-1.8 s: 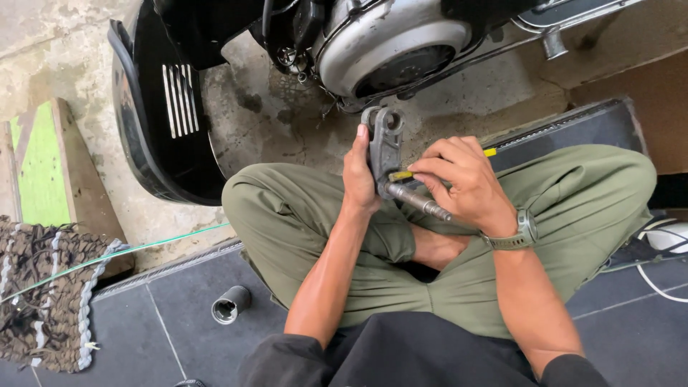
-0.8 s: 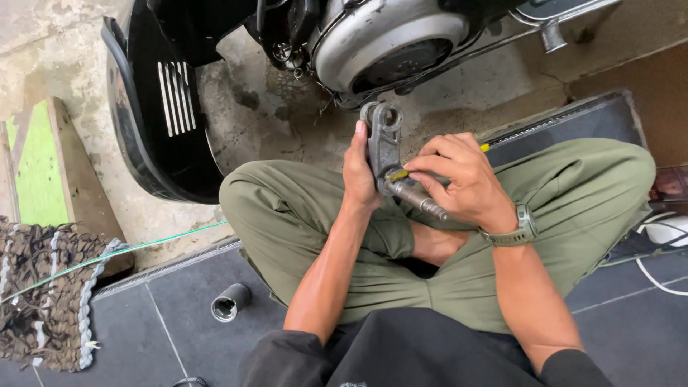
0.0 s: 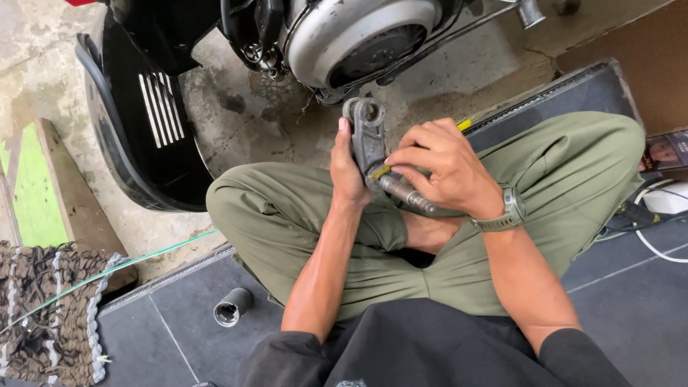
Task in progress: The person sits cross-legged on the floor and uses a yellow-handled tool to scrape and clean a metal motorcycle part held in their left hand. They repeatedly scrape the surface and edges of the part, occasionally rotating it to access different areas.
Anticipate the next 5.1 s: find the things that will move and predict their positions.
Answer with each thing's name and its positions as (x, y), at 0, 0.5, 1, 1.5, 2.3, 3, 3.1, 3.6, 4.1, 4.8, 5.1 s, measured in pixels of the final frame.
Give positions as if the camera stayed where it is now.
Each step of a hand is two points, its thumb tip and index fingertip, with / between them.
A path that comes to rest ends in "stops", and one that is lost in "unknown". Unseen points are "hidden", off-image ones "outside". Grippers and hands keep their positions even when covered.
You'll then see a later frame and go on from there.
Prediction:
grey metal forked arm with axle shaft: (371, 154) (368, 155) (356, 152) (347, 152) (333, 154) stops
yellow-handled wire brush: (421, 148) (419, 151) (413, 146) (409, 150) (396, 149) (398, 152) (399, 149) (399, 151) (401, 147) (412, 149) (414, 149)
left hand: (342, 118)/(373, 136) (335, 116)/(374, 133) (322, 121)/(365, 107) (314, 122)/(358, 102) (294, 133)/(336, 102) (291, 140)/(329, 103) (295, 139)/(333, 105) (286, 144)/(321, 104) (289, 143)/(325, 105) stops
right hand: (392, 166)/(389, 164) (387, 170)/(384, 167) (389, 165)/(375, 166) (392, 160)/(373, 164) (379, 154)/(366, 159) (386, 158)/(368, 160) (383, 158)/(368, 161) (388, 159)/(370, 159) (390, 157)/(370, 155) (384, 158)/(377, 159) (383, 159)/(379, 160)

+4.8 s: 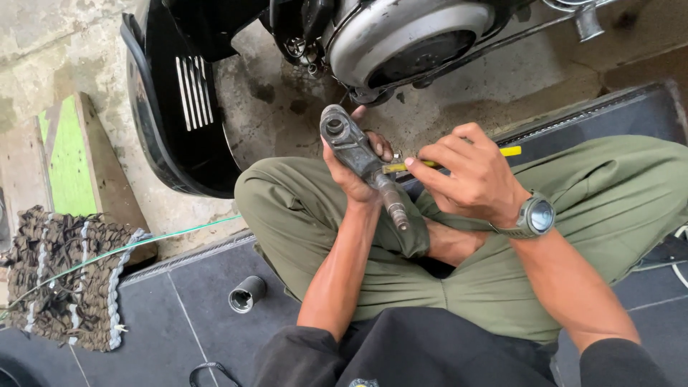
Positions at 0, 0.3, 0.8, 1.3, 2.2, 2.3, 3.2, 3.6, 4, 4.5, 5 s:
grey metal forked arm with axle shaft: (360, 159) (360, 158) (356, 150) (367, 145) (372, 145) (371, 145) (373, 144) (374, 142) (374, 143) (378, 144) (372, 145)
yellow-handled wire brush: (449, 160) (451, 161) (452, 156) (436, 147) (448, 143) (441, 149) (456, 141) (457, 144) (451, 144) (461, 144) (447, 154)
left hand: (320, 143)/(360, 106) (322, 142)/(362, 106) (325, 133)/(368, 105) (333, 129)/(378, 110) (340, 126)/(383, 110) (339, 126)/(384, 109) (342, 125)/(385, 111) (340, 125)/(380, 116) (340, 123)/(383, 130) (340, 122)/(381, 129) (336, 127)/(372, 128)
right hand: (419, 167)/(412, 167) (418, 167)/(413, 168) (420, 166)/(421, 164) (409, 170)/(408, 172) (417, 164)/(415, 170) (411, 171)/(409, 178) (421, 162)/(419, 168) (421, 162)/(419, 163) (419, 164)/(415, 167) (430, 162)/(435, 166) (421, 166)/(418, 164)

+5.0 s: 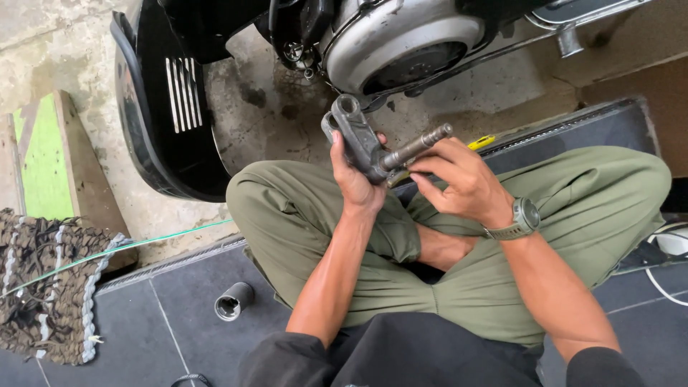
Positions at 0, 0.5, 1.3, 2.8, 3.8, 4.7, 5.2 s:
grey metal forked arm with axle shaft: (367, 151) (369, 151) (373, 152) (395, 157) (414, 155) (414, 149) (397, 157)
yellow-handled wire brush: (441, 160) (451, 154) (494, 141) (456, 164) (470, 175) (459, 194) (440, 203)
left hand: (332, 132)/(367, 133) (337, 134)/(366, 128) (319, 138)/(358, 116) (339, 135)/(392, 111) (370, 134)/(416, 129) (377, 127)/(418, 133) (369, 132)/(408, 130)
right hand: (415, 172)/(412, 170) (431, 151)/(430, 146) (473, 141)/(492, 117) (466, 127)/(453, 128) (438, 160)/(446, 155) (436, 165)/(442, 161) (407, 191)/(421, 168)

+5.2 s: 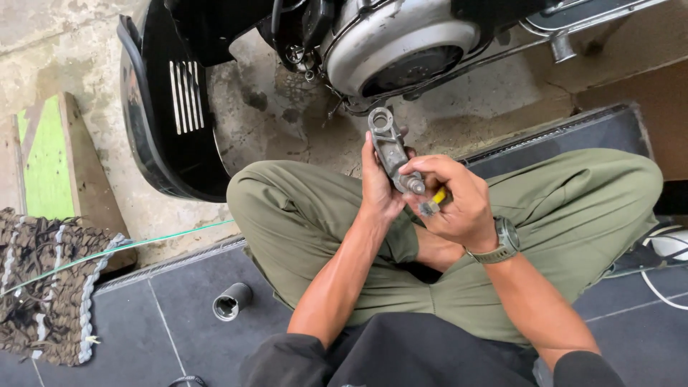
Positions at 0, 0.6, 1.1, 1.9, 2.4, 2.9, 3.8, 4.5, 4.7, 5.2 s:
grey metal forked arm with axle shaft: (394, 157) (397, 158) (405, 172) (398, 161) (393, 168) (395, 168) (390, 168) (389, 170) (391, 172) (396, 174)
yellow-handled wire brush: (436, 200) (467, 145) (462, 138) (443, 182) (440, 165) (446, 170) (442, 177) (436, 186) (436, 197) (438, 199)
left hand: (367, 133)/(406, 132) (364, 140)/(412, 138) (375, 144)/(418, 157) (367, 137)/(410, 147) (363, 138)/(413, 130) (363, 139)/(406, 140) (352, 139)/(387, 152) (357, 142)/(388, 145) (360, 145)/(391, 149) (368, 147)/(397, 157)
right hand: (404, 188)/(418, 166) (464, 136)/(454, 127) (461, 137)/(449, 122) (427, 199)/(428, 173) (437, 165)/(427, 151) (424, 172)/(427, 175) (428, 173)/(433, 177) (424, 184)/(435, 184) (428, 189)/(438, 190) (425, 192)/(433, 189)

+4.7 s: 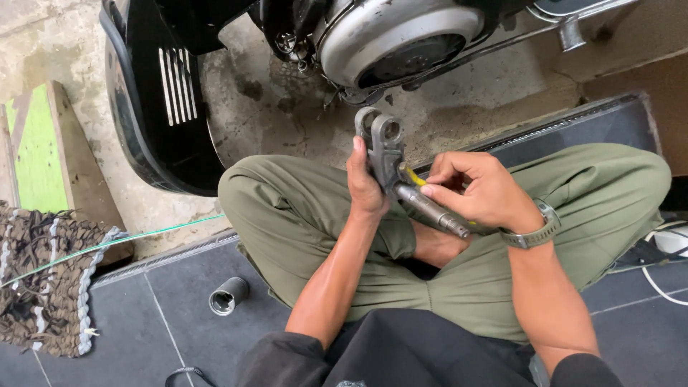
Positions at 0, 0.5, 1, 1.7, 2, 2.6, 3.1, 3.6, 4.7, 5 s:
yellow-handled wire brush: (434, 195) (436, 197) (441, 201) (442, 199) (439, 195) (439, 193) (445, 186) (440, 189) stops
left hand: (356, 139)/(388, 144) (364, 142)/(394, 151) (352, 140)/(384, 139) (364, 141)/(395, 137) (358, 140)/(396, 143) (359, 140)/(392, 142) (367, 142)/(384, 167) (367, 147)/(390, 159) (364, 138)/(393, 153) (367, 138)/(396, 154)
right hand: (426, 187)/(436, 187) (422, 189)/(431, 186) (426, 194)/(436, 190) (422, 192)/(432, 190) (422, 189)/(431, 187) (422, 185)/(434, 188) (424, 176)/(438, 178) (417, 179)/(435, 182) stops

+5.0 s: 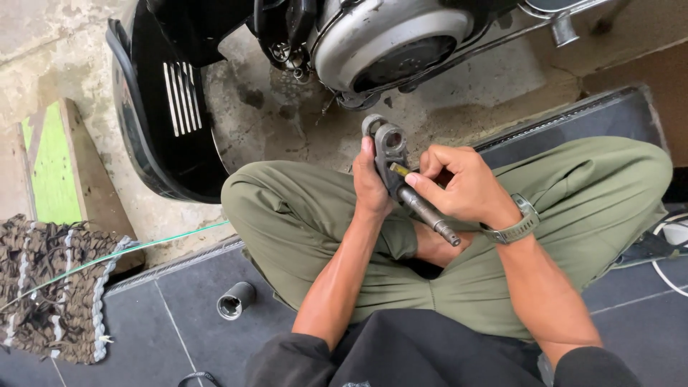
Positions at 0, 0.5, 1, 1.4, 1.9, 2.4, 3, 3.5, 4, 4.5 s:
yellow-handled wire brush: (433, 186) (427, 191) (436, 182) (441, 168) (443, 169) (440, 166) (438, 171) (442, 165) stops
left hand: (365, 141)/(394, 156) (363, 141)/(391, 157) (349, 138)/(392, 125) (355, 138)/(394, 130) (356, 136)/(393, 133) (358, 132)/(391, 132) (356, 137)/(388, 144) (358, 135)/(389, 136) (371, 145)/(396, 155) (371, 143)/(397, 153)
right hand: (411, 177)/(429, 183) (404, 178)/(423, 183) (416, 180)/(420, 173) (414, 167)/(419, 168) (413, 164)/(418, 167) (412, 162)/(424, 167) (407, 169)/(419, 170) (411, 162)/(426, 167) (411, 161)/(426, 168) (415, 164)/(429, 172)

